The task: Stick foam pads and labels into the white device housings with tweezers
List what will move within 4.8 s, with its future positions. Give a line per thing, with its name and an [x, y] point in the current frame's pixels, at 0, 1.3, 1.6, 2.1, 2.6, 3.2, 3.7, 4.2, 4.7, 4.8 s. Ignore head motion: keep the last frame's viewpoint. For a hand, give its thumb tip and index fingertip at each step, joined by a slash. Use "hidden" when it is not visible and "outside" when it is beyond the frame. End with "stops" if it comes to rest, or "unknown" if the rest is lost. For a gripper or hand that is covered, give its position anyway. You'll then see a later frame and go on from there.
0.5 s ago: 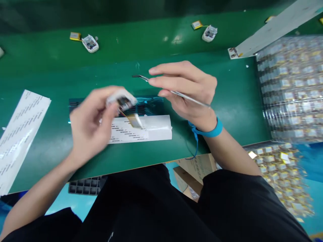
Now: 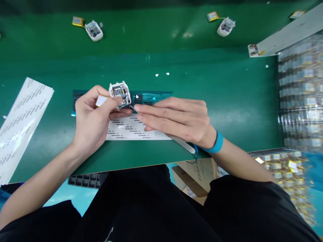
metal tweezers: [163, 130] [169, 127] [166, 131] [178, 127] [166, 114] [156, 123] [166, 113] [164, 113] [160, 114] [160, 116]
white device housing with battery: [120, 95] [122, 92] [59, 36] [55, 32] [47, 24] stops
white device housing with battery: [94, 30] [94, 30] [94, 30] [73, 19] [145, 109] [138, 113] [137, 115] [136, 116] [135, 114] [135, 113]
left hand: [122, 98]/[114, 102] [133, 101]/[127, 89] [69, 30]/[58, 30] [95, 41]/[78, 30] [151, 110]/[150, 102] [138, 115]/[144, 103] [144, 113]/[146, 111] [149, 113]/[146, 111] [145, 112]/[145, 109] [144, 111]/[143, 108]
right hand: [146, 124]/[136, 119] [149, 119]/[136, 117] [144, 122]/[140, 117] [158, 122]/[150, 113] [149, 110]/[152, 109] [152, 111]/[143, 112] [149, 111]/[147, 112] [152, 108]/[145, 109] [155, 102]/[142, 100] [159, 104]/[143, 106]

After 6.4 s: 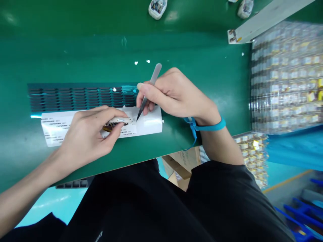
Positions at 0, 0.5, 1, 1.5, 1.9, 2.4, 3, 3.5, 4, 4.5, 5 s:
metal tweezers: [149, 92] [143, 94] [165, 74] [152, 81] [150, 81] [186, 57] [152, 79] [155, 85] [153, 91] [155, 99] [141, 122]
white device housing with battery: [119, 122] [121, 120] [118, 123] [117, 124] [118, 125] [119, 121] [123, 111] [121, 110] [122, 113] [82, 76] [81, 86]
left hand: [121, 121]/[128, 121] [122, 119]/[129, 118] [129, 123]/[133, 116] [130, 130]/[137, 120] [131, 131]/[136, 121] [124, 120]/[134, 110] [120, 109]/[129, 105] [118, 108]/[127, 106] [119, 108]/[125, 108] [79, 75]/[83, 75] [96, 90]/[80, 92]
right hand: [135, 90]/[139, 113] [129, 104]/[138, 112] [151, 74]/[142, 93] [135, 94]/[132, 103] [132, 87]/[132, 104] [157, 50]/[146, 80] [135, 90]/[140, 99] [139, 93]/[143, 104] [136, 93]/[133, 94] [140, 89]/[126, 86] [130, 118]/[116, 120]

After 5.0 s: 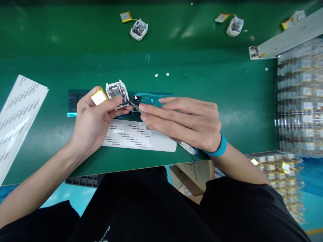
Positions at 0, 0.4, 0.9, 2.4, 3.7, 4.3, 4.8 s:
metal tweezers: [161, 128] [159, 135] [158, 138] [162, 131] [165, 125] [156, 128] [155, 119]
white device housing with battery: [117, 94] [119, 98] [122, 102] [74, 29] [59, 21] stops
white device housing with battery: [139, 30] [139, 30] [139, 30] [139, 30] [137, 113] [133, 115] [130, 118]
left hand: [124, 97]/[113, 98] [124, 101]/[103, 107] [128, 105]/[110, 110] [104, 36]/[62, 36] [145, 106]/[131, 104] [136, 112]/[142, 104] [135, 112]/[140, 108]
right hand: [150, 123]/[140, 124] [146, 129]/[138, 129] [146, 134]/[138, 129] [147, 127]/[142, 121] [149, 110]/[148, 110] [155, 110]/[141, 110] [153, 112]/[137, 114]

